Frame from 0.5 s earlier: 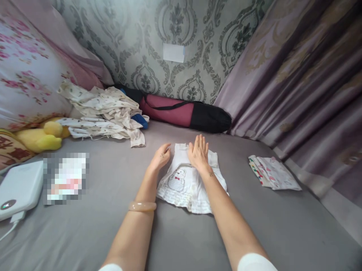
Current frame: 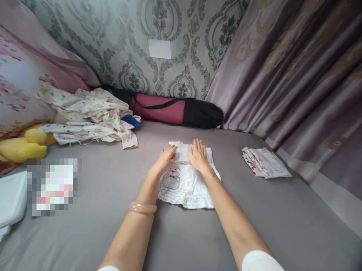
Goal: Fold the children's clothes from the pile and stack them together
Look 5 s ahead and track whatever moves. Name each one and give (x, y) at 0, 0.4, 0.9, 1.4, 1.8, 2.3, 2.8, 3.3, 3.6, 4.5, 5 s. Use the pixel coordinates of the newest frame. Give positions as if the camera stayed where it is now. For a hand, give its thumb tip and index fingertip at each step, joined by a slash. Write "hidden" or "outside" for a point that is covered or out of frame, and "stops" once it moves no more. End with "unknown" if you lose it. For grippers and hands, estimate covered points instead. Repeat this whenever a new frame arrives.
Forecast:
white baby shirt: (187, 176) (187, 176) (190, 176) (187, 174) (187, 173) (192, 177) stops
left hand: (174, 155)/(178, 148) (174, 157)/(178, 151) (182, 157)/(180, 150) (182, 157)/(174, 148) (179, 155)/(172, 149) (169, 179)/(158, 184) (166, 190)/(161, 174) (164, 193)/(166, 186) (155, 202)/(163, 190) (181, 206)/(180, 205) (183, 197)/(178, 203)
right hand: (190, 148)/(194, 141) (194, 155)/(198, 149) (186, 159)/(185, 152) (196, 160)/(200, 152) (205, 158)/(209, 151) (218, 185)/(228, 195) (221, 198)/(228, 198) (230, 201)/(219, 194) (234, 208)/(221, 198) (192, 208)/(190, 208) (195, 203)/(193, 206)

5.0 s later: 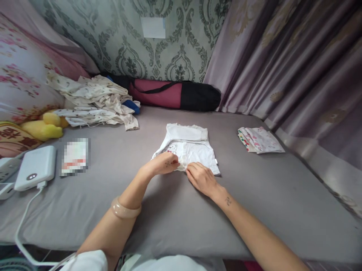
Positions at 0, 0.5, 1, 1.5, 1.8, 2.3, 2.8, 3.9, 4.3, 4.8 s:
white baby shirt: (187, 150) (187, 149) (185, 149) (186, 150) (186, 150) (186, 149) (187, 149) (187, 135) stops
left hand: (178, 165)/(174, 170) (174, 163)/(179, 167) (182, 157)/(177, 147) (178, 157)/(174, 147) (161, 147)/(156, 143) (160, 161)/(159, 145) (157, 162)/(164, 159) unknown
right hand: (189, 170)/(187, 173) (187, 166)/(184, 170) (189, 158)/(192, 148) (200, 161)/(202, 151) (218, 157)/(219, 151) (216, 173)/(211, 161) (215, 168)/(210, 163) (209, 127)/(209, 128) (208, 134)/(208, 137) (191, 130)/(192, 122)

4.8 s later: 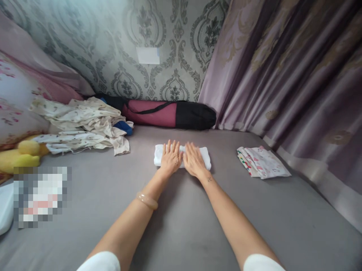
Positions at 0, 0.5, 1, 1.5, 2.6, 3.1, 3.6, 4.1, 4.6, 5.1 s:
white baby shirt: (182, 157) (183, 158) (182, 157) (183, 158) (182, 158) (181, 157) (181, 157) (182, 157) (196, 163) (196, 163)
left hand: (181, 153)/(178, 144) (175, 153)/(170, 147) (157, 155)/(153, 152) (146, 154)/(147, 151) (172, 157)/(170, 151) (171, 158)/(169, 152) (160, 155)/(154, 152) (161, 156)/(157, 154) (169, 161)/(169, 158) (195, 167)/(194, 159)
right hand: (186, 155)/(187, 144) (192, 152)/(195, 142) (185, 151)/(188, 142) (165, 153)/(168, 143) (175, 158)/(175, 150) (197, 155)/(197, 149) (207, 158)/(209, 161) unknown

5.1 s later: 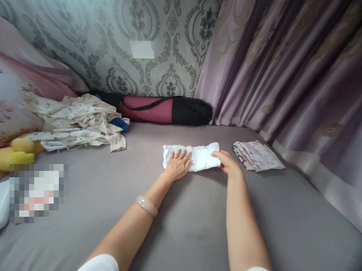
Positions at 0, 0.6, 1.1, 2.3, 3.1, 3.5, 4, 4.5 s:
white baby shirt: (192, 157) (183, 154) (177, 155) stops
left hand: (191, 161)/(191, 154) (173, 146)/(176, 146) (174, 148)/(166, 145) (162, 149)/(161, 145) (158, 149)/(157, 145) (157, 149)/(157, 145) (160, 149)/(160, 145) (168, 151)/(163, 150)
right hand: (212, 155)/(211, 152) (187, 149)/(188, 144) (192, 145)/(191, 144) (174, 147)/(177, 137) (162, 152)/(167, 143) (162, 156)/(167, 147) (178, 150)/(182, 142) (187, 151)/(189, 145)

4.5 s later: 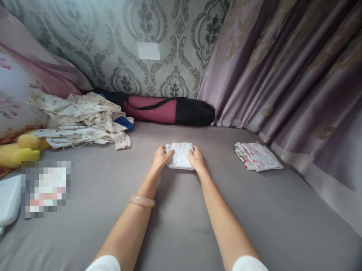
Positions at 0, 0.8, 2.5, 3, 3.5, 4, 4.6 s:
white baby shirt: (180, 156) (191, 150) (194, 150) (199, 151) (178, 152) (186, 154) (186, 153)
right hand: (191, 150)/(192, 145) (191, 148)/(197, 139) (206, 138)/(189, 136) (206, 134)/(195, 137) (188, 147)/(187, 144) (184, 147)/(184, 138) (178, 149)/(180, 139)

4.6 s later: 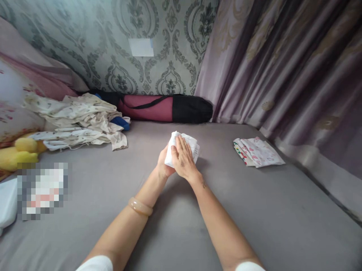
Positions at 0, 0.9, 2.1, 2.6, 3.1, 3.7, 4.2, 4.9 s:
white baby shirt: (182, 151) (185, 148) (268, 141) (265, 146) (263, 151) stops
left hand: (175, 143)/(184, 138) (167, 139)/(182, 141) (179, 151)/(178, 149) (179, 152)/(178, 150) (180, 153)/(179, 150) (180, 153)/(178, 150) (182, 154)/(180, 150) (180, 158)/(182, 153)
right hand: (173, 148)/(176, 137) (183, 154)/(181, 139) (281, 142)/(278, 135) (266, 148)/(268, 145) (268, 154)/(286, 155) (253, 144)/(256, 141) (242, 141)/(243, 140) (190, 156)/(192, 150)

